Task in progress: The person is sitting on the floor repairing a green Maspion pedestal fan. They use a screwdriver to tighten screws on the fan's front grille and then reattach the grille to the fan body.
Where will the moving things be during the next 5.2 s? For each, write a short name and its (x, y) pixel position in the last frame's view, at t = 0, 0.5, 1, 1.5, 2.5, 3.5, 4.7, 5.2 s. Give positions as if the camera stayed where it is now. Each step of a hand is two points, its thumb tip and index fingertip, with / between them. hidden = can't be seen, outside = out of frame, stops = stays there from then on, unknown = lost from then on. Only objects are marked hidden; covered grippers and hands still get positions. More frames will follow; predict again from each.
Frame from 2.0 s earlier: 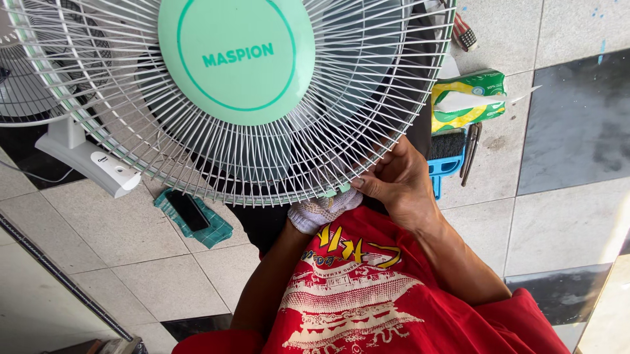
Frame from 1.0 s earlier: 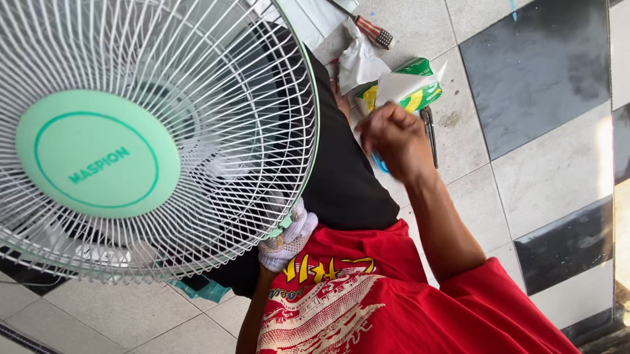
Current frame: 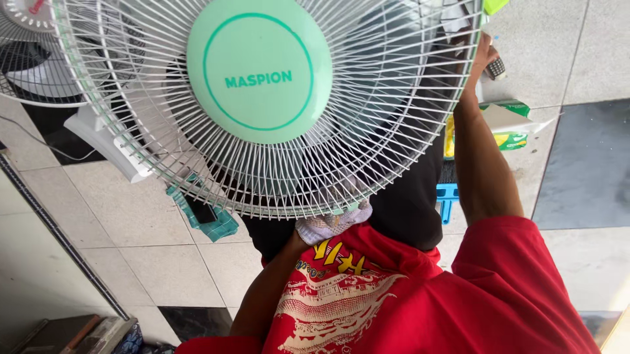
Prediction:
green Maspion fan with wire grille: (259, 75) (210, 71) (211, 70) (213, 73) (227, 69) (270, 51) (307, 71) (295, 71)
small red screwdriver: hidden (410, 210) (390, 213) (388, 213) (371, 211) (380, 203) stops
left hand: (342, 211)/(354, 201) (322, 206)/(344, 202) (326, 204)/(350, 202) (326, 205)/(349, 204) (321, 211)/(335, 207) (328, 203)/(346, 193) (325, 197)/(341, 201) (322, 197)/(342, 197)
right hand: (459, 43)/(460, 39) (423, 206)/(419, 201) (402, 226)/(395, 210) (400, 223)/(395, 208) (386, 225)/(376, 207) (403, 203)/(384, 194) (387, 207)/(390, 201) (391, 203)/(393, 200)

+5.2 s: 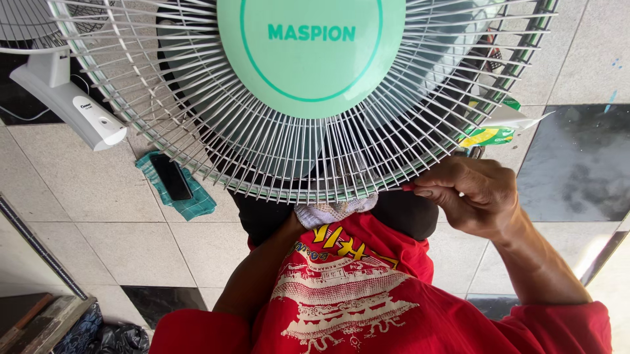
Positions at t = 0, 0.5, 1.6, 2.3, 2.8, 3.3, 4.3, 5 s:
green Maspion fan with wire grille: (311, 32) (312, 32) (322, 26) (322, 27) (334, 27) (314, 31) (310, 34) (302, 29)
left hand: (330, 179)/(349, 179) (360, 198)/(354, 177) (362, 194)/(362, 180) (364, 199)/(361, 184) (354, 210)/(351, 188) (348, 211)/(348, 194) (344, 209)/(342, 193) (341, 206)/(339, 197)
right hand: (419, 187)/(422, 184) (421, 190)/(424, 181) (404, 190)/(423, 186) (414, 187)/(414, 185) (415, 192)/(420, 185) (421, 189)/(419, 186) (411, 193)/(422, 187) (422, 195)/(425, 186)

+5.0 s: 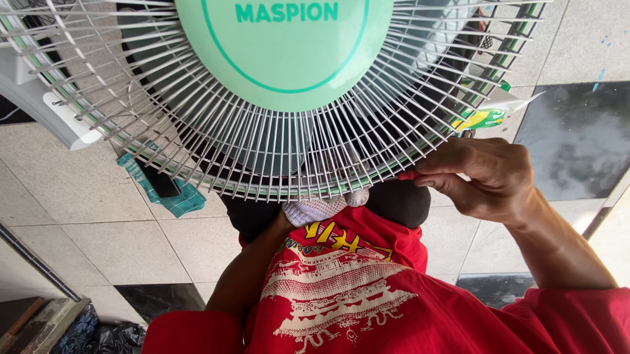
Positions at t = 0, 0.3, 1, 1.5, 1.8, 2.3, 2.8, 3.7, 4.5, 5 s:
green Maspion fan with wire grille: (285, 12) (275, 18) (275, 17) (258, 14) (276, 6) (299, 9) (319, 9) (300, 4) (291, 6) (278, 9)
small red screwdriver: (406, 176) (399, 177) (398, 173) (395, 170) (401, 168) (401, 169) (401, 173) (396, 173) stops
right hand: (419, 184)/(422, 174) (401, 176)/(417, 175) (406, 176)/(431, 177) (405, 171)/(418, 174) (406, 164)/(407, 162) (401, 168)/(408, 168) (409, 163)/(409, 167) (400, 181)/(405, 170) (403, 172)/(400, 169) (398, 167)/(400, 168)

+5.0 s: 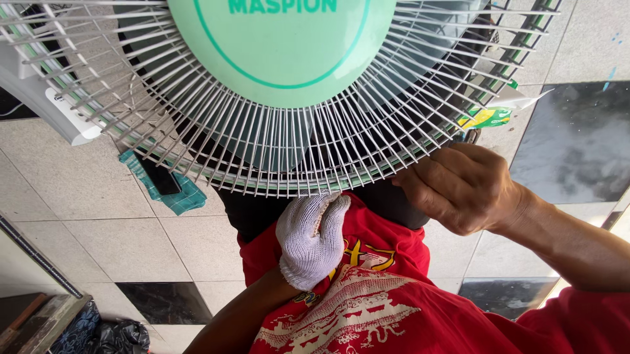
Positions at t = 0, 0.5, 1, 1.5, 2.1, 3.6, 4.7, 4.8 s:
green Maspion fan with wire grille: (282, 5) outside (280, 10) (287, 8) (312, 9) (304, 6) (308, 13) (302, 14)
small red screwdriver: (396, 178) (400, 172) (394, 175) (407, 169) (410, 178) stops
left hand: (345, 202)/(341, 194) (345, 206)/(340, 194) (344, 207)/(343, 187) (344, 215)/(341, 186) (346, 218)/(345, 190) (294, 171)/(339, 176) (301, 176)/(348, 174) (301, 178)/(347, 168)
right hand: (402, 170)/(405, 172) (412, 165)/(411, 168) (395, 169)/(405, 170) (414, 162)/(413, 162) (424, 178)/(421, 180) (410, 183)/(412, 166) (416, 181)/(420, 178) (419, 174)/(413, 171)

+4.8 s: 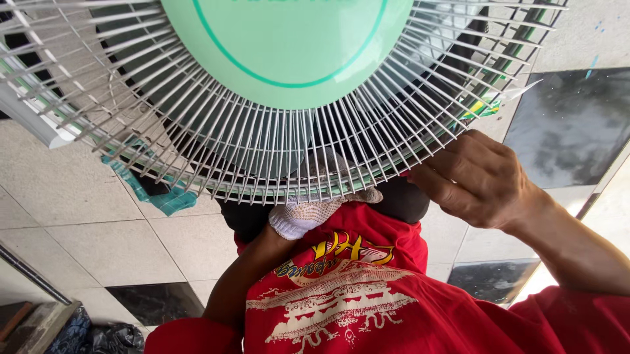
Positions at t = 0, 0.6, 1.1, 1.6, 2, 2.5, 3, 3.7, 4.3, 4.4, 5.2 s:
green Maspion fan with wire grille: (289, 3) outside outside outside outside outside outside outside outside outside outside
small red screwdriver: (406, 174) (406, 171) (408, 177) (414, 181) (406, 186) (425, 189) (439, 201) (433, 203) (426, 196) (427, 196) (423, 191)
left hand: (295, 178)/(343, 166) (299, 165)/(339, 162) (324, 165)/(368, 171) (337, 170)/(376, 167) (337, 186)/(377, 171) (340, 189)/(382, 168) (344, 192)/(384, 170) (335, 187)/(347, 172) (340, 198)/(347, 179) (339, 198)/(346, 179) (339, 200)/(346, 186)
right hand: (417, 170)/(412, 168) (408, 175)/(414, 161) (421, 162)/(417, 167) (430, 175)/(430, 169) (416, 165)/(416, 167) (423, 176)/(429, 167) (426, 175)/(431, 179) (422, 180)/(430, 180) (417, 179)/(426, 180) (416, 179)/(427, 179) (401, 176)/(416, 174)

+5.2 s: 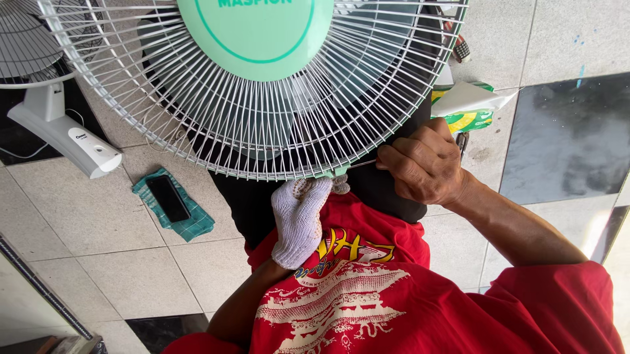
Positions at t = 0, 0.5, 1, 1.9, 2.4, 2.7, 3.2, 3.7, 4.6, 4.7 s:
green Maspion fan with wire grille: (255, 4) outside (205, 7) (172, 47) outside outside outside outside (212, 8) (212, 9)
small red screwdriver: (379, 160) (384, 152) (441, 48) (440, 48) (440, 48) (440, 48) (440, 48) (440, 48) hidden hidden
large screwdriver with stars-and-stripes handle: (457, 40) (457, 40) (457, 40) (461, 8) (502, 117) (491, 125) (502, 122) (486, 114) (432, 136) (431, 137)
left hand: (325, 186)/(331, 175) (326, 180)/(335, 167) (319, 180)/(342, 163) (312, 192)/(329, 174) (306, 181)/(325, 165) (305, 182)/(322, 167) (305, 184)/(321, 171) (303, 183)/(318, 170) (293, 157)/(323, 173) (295, 158)/(324, 173)
right hand: (372, 160)/(380, 153) (377, 154)/(384, 147) (437, 51)/(438, 51) (450, 17)/(459, 21) (491, 139)/(482, 119) (457, 147)/(450, 132) (451, 150)/(445, 130) (463, 142)/(459, 103) (457, 136)/(451, 119) (466, 138)/(460, 114)

